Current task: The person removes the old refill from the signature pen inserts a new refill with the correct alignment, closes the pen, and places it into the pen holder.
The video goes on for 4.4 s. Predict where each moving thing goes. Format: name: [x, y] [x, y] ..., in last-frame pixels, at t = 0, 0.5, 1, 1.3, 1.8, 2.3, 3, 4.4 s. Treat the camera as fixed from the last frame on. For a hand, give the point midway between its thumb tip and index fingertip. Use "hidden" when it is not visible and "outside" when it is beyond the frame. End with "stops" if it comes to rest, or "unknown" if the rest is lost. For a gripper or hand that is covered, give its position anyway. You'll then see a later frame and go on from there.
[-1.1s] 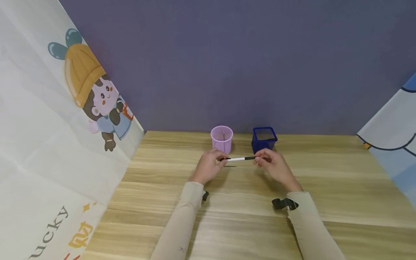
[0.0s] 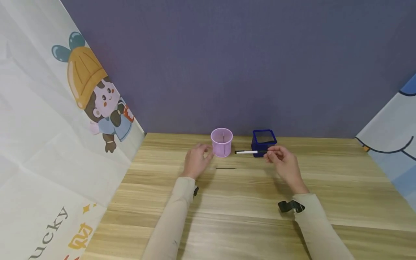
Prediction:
black and white pen: [252, 152] [257, 146] [268, 139] [274, 138] [273, 141] [267, 143] stops
left hand: [214, 150] [212, 148] [210, 145] [208, 144] [208, 144] [208, 143] [208, 142] [208, 139]
right hand: [271, 151] [278, 147] [287, 142] [292, 140] [289, 139] [281, 138] [275, 139] [283, 141]

